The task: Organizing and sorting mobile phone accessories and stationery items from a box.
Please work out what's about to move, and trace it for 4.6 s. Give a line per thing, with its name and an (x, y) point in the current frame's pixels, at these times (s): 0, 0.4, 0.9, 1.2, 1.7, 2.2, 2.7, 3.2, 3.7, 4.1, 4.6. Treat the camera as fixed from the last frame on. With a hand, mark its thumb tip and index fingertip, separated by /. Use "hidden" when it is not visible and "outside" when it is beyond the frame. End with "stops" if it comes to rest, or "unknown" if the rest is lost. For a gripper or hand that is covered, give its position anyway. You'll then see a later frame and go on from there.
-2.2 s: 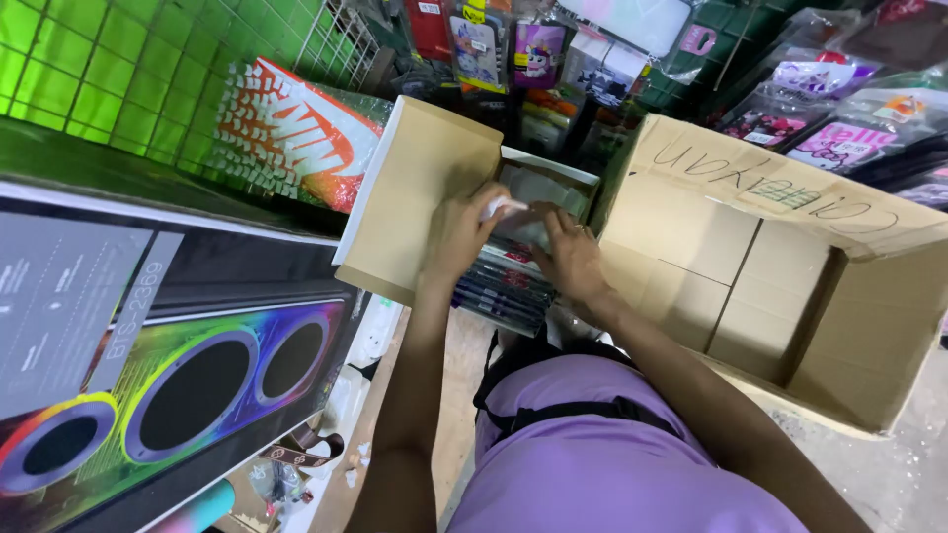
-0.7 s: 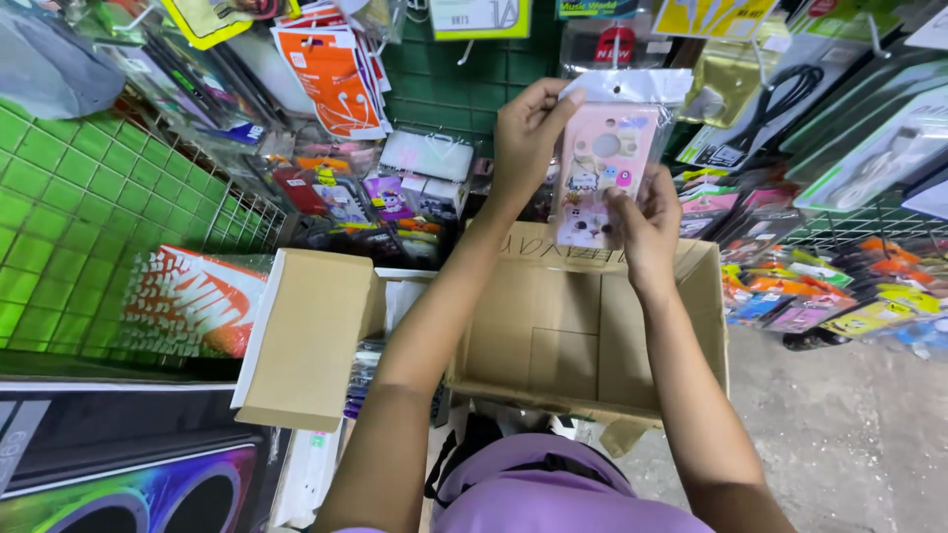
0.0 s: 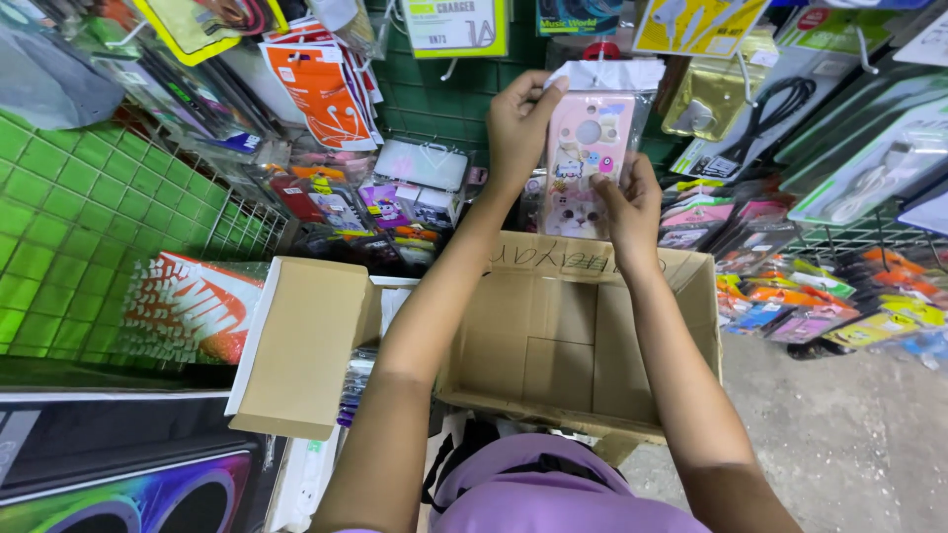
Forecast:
pink cartoon phone case in packet: (591, 157) (595, 133) (604, 132) (604, 132) (604, 132) (604, 132) (604, 132) (604, 132) (604, 132) (604, 132) hidden
black and grey patterned phone case in packet: hidden hidden hidden hidden hidden hidden (349, 384) (352, 358) (494, 352) (566, 279) (600, 178)
left hand: (562, 82)/(565, 82) (566, 66)/(563, 66) (437, 221)/(434, 211) (356, 350)/(356, 335) (354, 388)/(341, 367) (348, 398)/(337, 375) (328, 392)/(307, 372) (291, 364)/(264, 342) (433, 314)/(459, 293) (537, 243)/(534, 198) (592, 130)/(590, 90)
right hand: (598, 175)/(605, 160) (597, 154)/(601, 145) (605, 164)/(609, 158) (596, 221)/(641, 201) (374, 378)/(369, 371) (380, 382)/(377, 370) (376, 380)/(370, 362) (382, 327)/(383, 326) (473, 340)/(464, 347) (606, 271)/(576, 264) (625, 180)/(653, 115)

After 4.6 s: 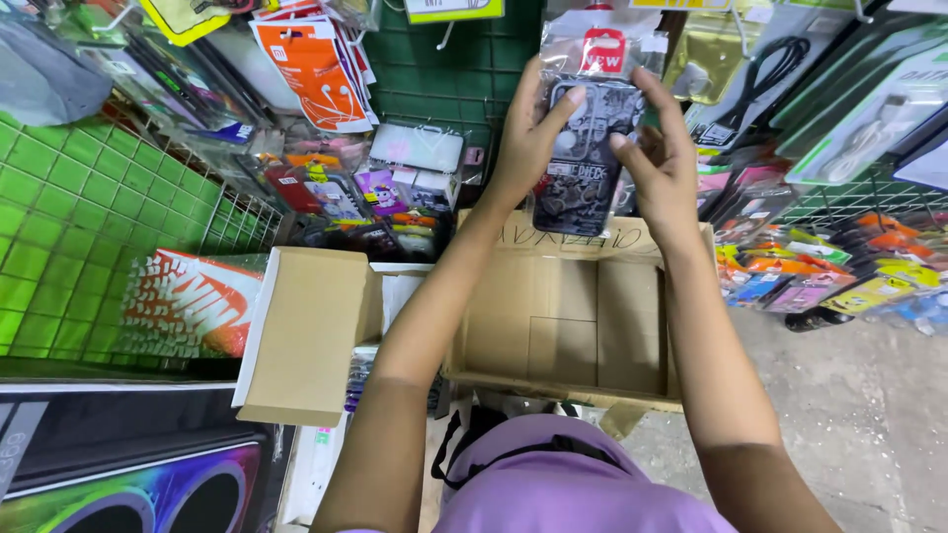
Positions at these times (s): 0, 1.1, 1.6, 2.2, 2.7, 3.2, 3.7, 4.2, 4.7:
black and grey patterned phone case in packet: (588, 144) (585, 107) stops
clear white-ring phone case with red NEW label: hidden hidden hidden hidden hidden hidden (347, 355) (395, 305) (482, 269)
left hand: (578, 92)/(574, 51) (533, 145)/(519, 120) (386, 334)/(376, 318) (345, 377)/(340, 357) (350, 377)/(331, 360) (347, 371)/(346, 369) (307, 354)/(287, 328) (307, 321)/(256, 292) (433, 234)/(420, 244)
right hand: (614, 144)/(640, 73) (611, 155)/(627, 104) (492, 273)/(484, 261) (386, 384)/(377, 371) (396, 380)/(390, 369) (388, 385)/(389, 369) (357, 361)/(362, 345) (392, 314)/(389, 300) (494, 290)/(512, 249)

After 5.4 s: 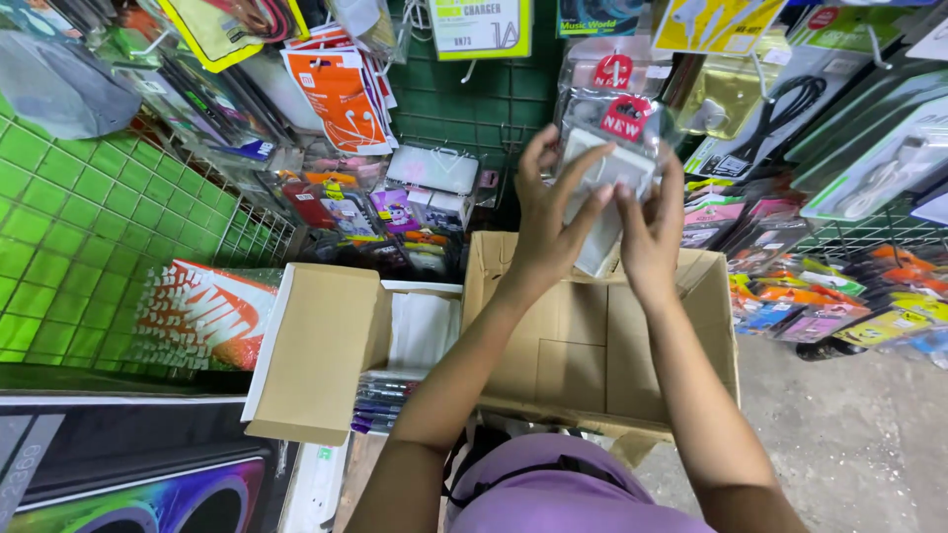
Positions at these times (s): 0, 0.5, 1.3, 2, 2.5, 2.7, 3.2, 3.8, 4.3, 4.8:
clear white-ring phone case with red NEW label: (607, 181) (594, 163) (599, 136) (591, 158) stops
clear white-ring phone case with orange label: hidden hidden hidden hidden hidden hidden (398, 390) (420, 363) (504, 290) (581, 230)
left hand: (608, 192)/(606, 150) (587, 161)/(578, 109) (552, 199)/(540, 156) (373, 381)/(370, 369) (362, 392)/(362, 376) (362, 392)/(361, 377) (380, 381)/(361, 376) (337, 335)/(341, 349) (466, 274)/(470, 275) (571, 189)/(567, 158)
right hand: (621, 188)/(656, 142) (613, 149)/(637, 97) (624, 147)/(656, 108) (457, 322)/(446, 313) (399, 396)/(394, 383) (400, 386)/(397, 374) (402, 383)/(393, 367) (412, 341)/(410, 322) (471, 334)/(487, 274) (605, 197)/(614, 175)

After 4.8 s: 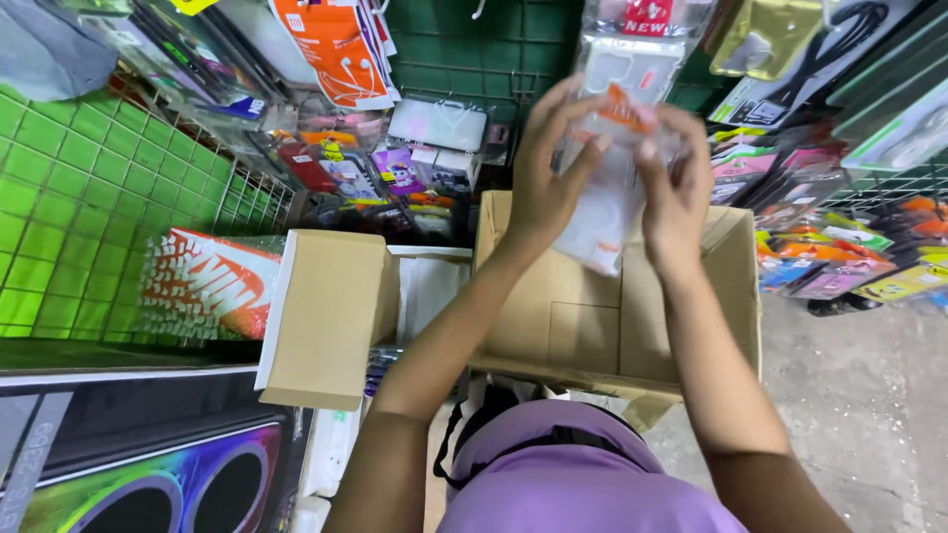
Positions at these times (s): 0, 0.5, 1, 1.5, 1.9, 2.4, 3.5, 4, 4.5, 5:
clear white-ring phone case with orange label: (607, 185) (610, 105) (619, 72) (620, 93) (620, 93) (620, 93) (620, 93) (620, 93) (620, 93) hidden
plain black phone case with red NEW label: hidden hidden hidden hidden hidden hidden (386, 345) (417, 276) (554, 229) (629, 107)
left hand: (603, 138)/(600, 101) (599, 67)/(597, 9) (599, 72)/(595, 6) (516, 150)/(509, 118) (399, 310)/(390, 300) (377, 361)/(372, 343) (353, 344)/(348, 322) (359, 290)/(361, 269) (535, 205)/(528, 165) (625, 61)/(621, 4)
right hand: (641, 147)/(653, 120) (648, 32)/(660, 10) (641, 26)/(665, 7) (656, 90)/(697, 63) (488, 237)/(484, 225) (424, 369)/(411, 358) (386, 348)/(379, 333) (438, 294)/(434, 249) (581, 197)/(581, 181) (687, 13)/(687, 16)

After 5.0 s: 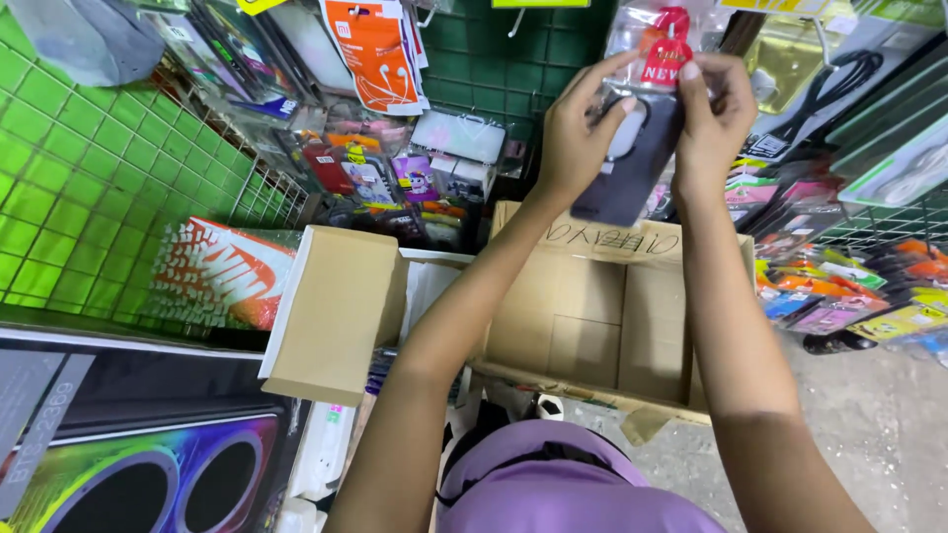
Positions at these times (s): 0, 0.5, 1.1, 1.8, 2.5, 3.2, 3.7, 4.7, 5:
dark-edged translucent phone case in packet: hidden hidden hidden hidden (372, 368) (404, 350) (454, 310) (491, 104) (516, 65)
left hand: (632, 102)/(631, 52) (624, 97)/(623, 50) (442, 262)/(438, 241) (374, 380)/(361, 365) (356, 375)/(355, 367) (328, 307)/(369, 287) (393, 257)/(404, 241) (473, 44)/(479, 45) outside
right hand: (691, 64)/(691, 67) (674, 60)/(685, 53) (592, 192)/(623, 159) (409, 376)/(398, 366) (395, 366)/(394, 357) (400, 307)/(387, 308) (471, 281)/(456, 284) (511, 104)/(518, 40) (529, 68)/(549, 11)

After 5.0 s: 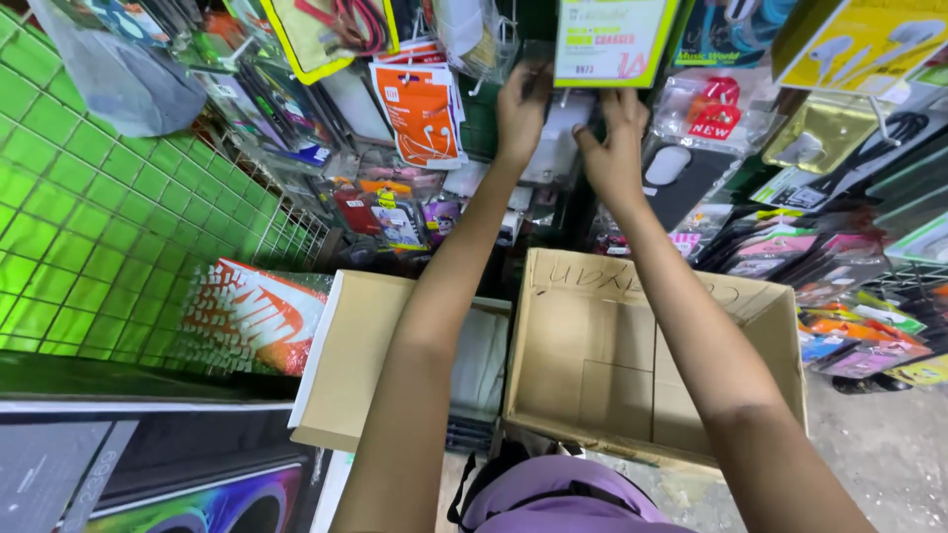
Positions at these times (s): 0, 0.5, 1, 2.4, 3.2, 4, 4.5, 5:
dark-edged translucent phone case in packet: (560, 130) (571, 110) (553, 139) (553, 139) (553, 139) (553, 139) (553, 139) hidden
black-ring phone case with orange label: hidden hidden hidden hidden (398, 435) (459, 331) (548, 259) (550, 180)
left hand: (550, 69)/(552, 65) (557, 72)/(538, 54) (445, 336)/(442, 327) (398, 442)/(384, 412) (415, 449)/(353, 408) (425, 349)/(424, 342) (522, 258)/(493, 216) (534, 136)/(534, 133)
right hand: (576, 135)/(597, 83) (582, 124)/(603, 80) (490, 307)/(480, 286) (433, 426)/(422, 409) (427, 430)/(413, 412) (446, 387)/(436, 336) (578, 239)/(576, 225) (582, 132)/(580, 138)

